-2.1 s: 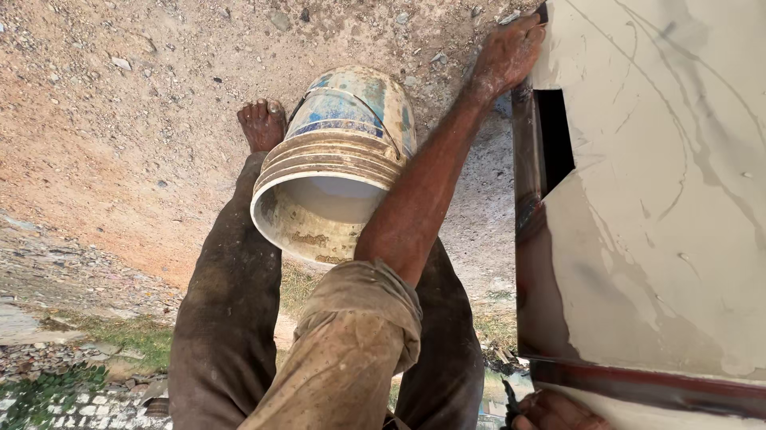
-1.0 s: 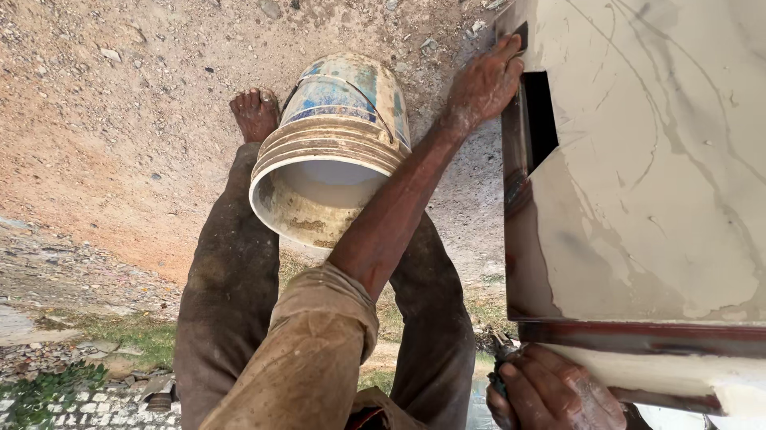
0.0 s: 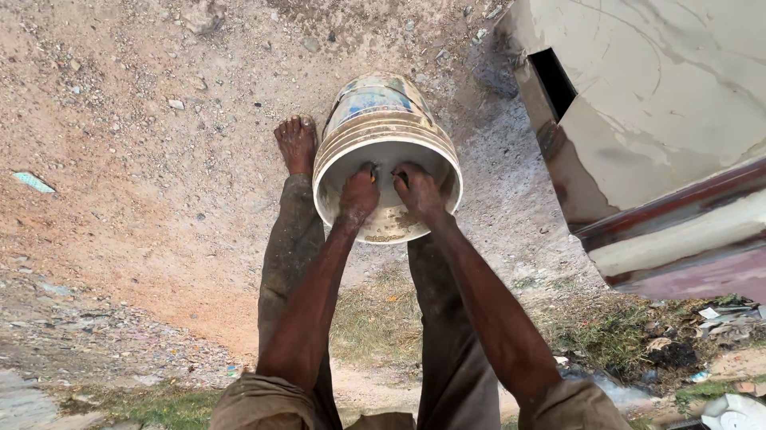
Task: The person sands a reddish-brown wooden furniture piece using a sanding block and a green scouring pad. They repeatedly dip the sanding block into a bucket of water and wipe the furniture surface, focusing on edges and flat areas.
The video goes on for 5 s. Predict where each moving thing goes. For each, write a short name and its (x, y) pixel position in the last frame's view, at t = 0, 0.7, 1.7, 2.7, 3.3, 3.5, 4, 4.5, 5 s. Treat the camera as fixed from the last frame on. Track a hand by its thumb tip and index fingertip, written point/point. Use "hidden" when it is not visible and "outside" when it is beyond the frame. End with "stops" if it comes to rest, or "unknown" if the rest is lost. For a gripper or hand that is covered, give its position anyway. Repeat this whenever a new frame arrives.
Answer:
black sandpaper with orange edge: (373, 174) (359, 171) (355, 162) (363, 176) (391, 211) (414, 187) (415, 195) (417, 204) (675, 239)
green scouring pad: (401, 178) (523, 162) outside (452, 87) (372, 162) (349, 184) (359, 180) (369, 176) hidden
left hand: (373, 168)/(370, 157) (350, 186)/(351, 166) (353, 186)/(357, 164) (353, 180)/(367, 168) (373, 193)/(376, 199) (374, 181)/(362, 179) (365, 173)/(358, 171) (367, 175)/(364, 165) (364, 190)/(370, 181)
right hand: (394, 173)/(399, 166) (508, 187)/(508, 158) (500, 12)/outside (454, 96)/(452, 85) (398, 215)/(396, 198) (403, 193)/(409, 180) (376, 176)/(378, 176) (419, 218)/(428, 190) (632, 283)/(621, 255)

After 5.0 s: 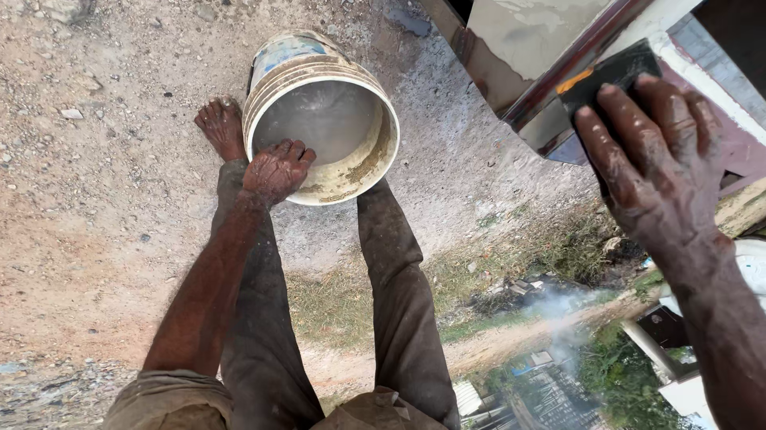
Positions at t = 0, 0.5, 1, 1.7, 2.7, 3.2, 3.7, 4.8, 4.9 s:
black sandpaper with orange edge: (610, 84) (519, 122) (513, 117) (581, 62) (442, 233) (454, 238) (318, 149) (611, 104) (594, 97)
green scouring pad: hidden hidden hidden hidden (514, 127) (503, 149) (295, 165) (619, 180) (613, 170)
left hand: (298, 166)/(302, 154) (273, 155)/(277, 143) (272, 152)/(275, 140) (270, 150)/(274, 140) (527, 143)/(520, 103) (489, 164)/(502, 140) (299, 144)/(289, 142) (602, 175)/(617, 166) (612, 156)/(628, 148)
right hand: (585, 153)/(564, 122) (553, 163)/(529, 141) (537, 161)/(519, 139) (532, 151)/(523, 131) (470, 249)/(455, 232) (438, 232)/(431, 223) (329, 157)/(324, 143) (559, 131)/(616, 116) (551, 106)/(602, 87)

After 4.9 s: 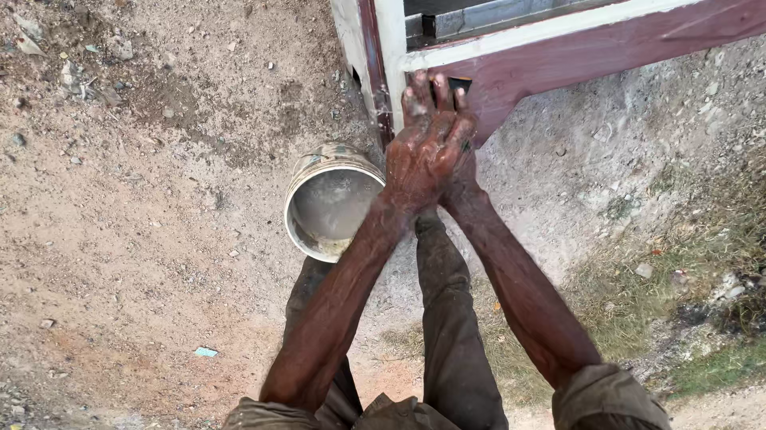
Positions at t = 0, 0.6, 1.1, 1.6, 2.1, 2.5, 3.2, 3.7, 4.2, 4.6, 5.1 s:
black sandpaper with orange edge: (455, 88) hidden hidden hidden outside (479, 38) outside hidden hidden hidden outside
green scouring pad: (442, 159) (366, 136) (356, 134) (359, 133) (355, 122) (344, 134) (471, 88) (407, 111) (387, 109) (382, 107) (613, 49)
left hand: (449, 142)/(454, 129) (366, 104)/(359, 99) (346, 112)/(348, 112) (334, 105)/(336, 110) (339, 102)/(342, 104) (343, 92)/(342, 94) (468, 89)/(474, 60) (417, 98)/(416, 64) (400, 114)/(390, 83) (396, 95)/(399, 65) (593, 57)/(633, 10)
right hand: (426, 120)/(448, 79) (549, 54)/(591, 19) (505, 64)/(549, 18) (573, 35)/outside (531, 37)/outside (438, 104)/(464, 47) (541, 37)/(585, 9) (595, 21)/outside (682, 8)/outside (684, 7)/outside (642, 9)/outside

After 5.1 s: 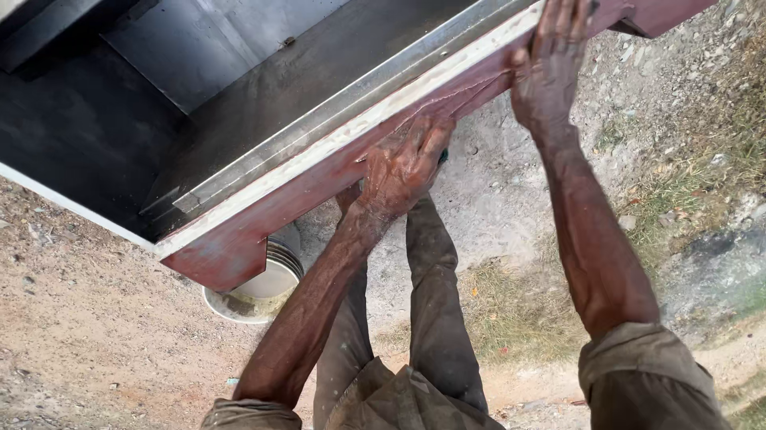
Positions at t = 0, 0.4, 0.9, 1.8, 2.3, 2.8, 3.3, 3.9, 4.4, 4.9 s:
black sandpaper with orange edge: (574, 14) (479, 56) (572, 11) outside outside outside (607, 12) (609, 27) hidden hidden
green scouring pad: (442, 155) hidden hidden (444, 146) (422, 167) (438, 138) (427, 149) (424, 153) (409, 134) (408, 146)
left hand: (431, 159)/(444, 124) (456, 119)/(467, 90) (469, 120)/(476, 88) (443, 145)/(449, 120) (429, 149)/(434, 122) (445, 136)/(453, 108) (435, 135)/(440, 111) (422, 129)/(428, 105) (422, 133)/(426, 108) (421, 132)/(420, 100)
right hand: (501, 62)/(534, 24) (477, 90)/(495, 36) (527, 77)/(538, 25) (575, 26)/outside (589, 9)/outside (581, 5)/outside outside (566, 30)/outside (558, 34)/(602, 8) (552, 38)/(604, 6)

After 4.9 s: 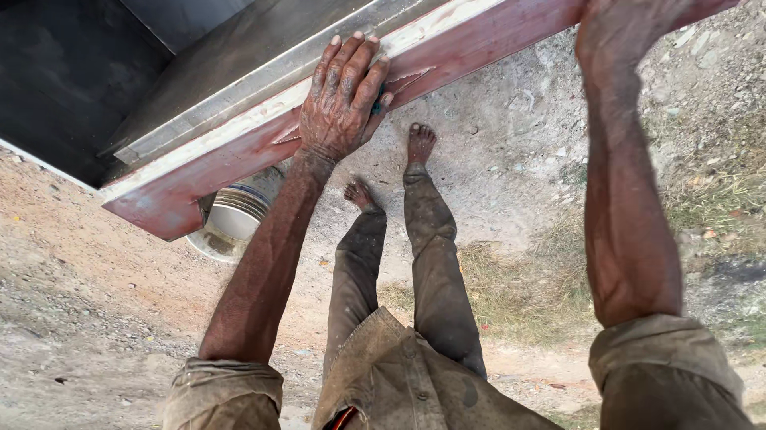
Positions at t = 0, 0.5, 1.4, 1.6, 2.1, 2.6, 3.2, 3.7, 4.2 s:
black sandpaper with orange edge: hidden hidden outside (440, 39) (415, 73) (398, 84) (333, 135) (261, 135) (377, 234)
green scouring pad: (377, 105) (390, 60) (366, 255) (365, 256) (383, 259) (374, 269) (356, 287) (293, 271) (245, 217)
left hand: (396, 90)/(390, 53) (397, 68)/(379, 45) (368, 253)/(364, 240) (376, 253)/(370, 241) (387, 254)/(382, 240) (382, 260)/(374, 247) (351, 278)/(348, 267) (292, 258)/(290, 251) (250, 215)/(236, 216)
right hand: outside (497, 48)/outside (511, 65)/(485, 30) (468, 105)/(446, 70) (447, 127)/(423, 98) (399, 133)/(372, 91) (328, 174)/(305, 138) (293, 186)/(280, 150) (370, 238)/(376, 205)

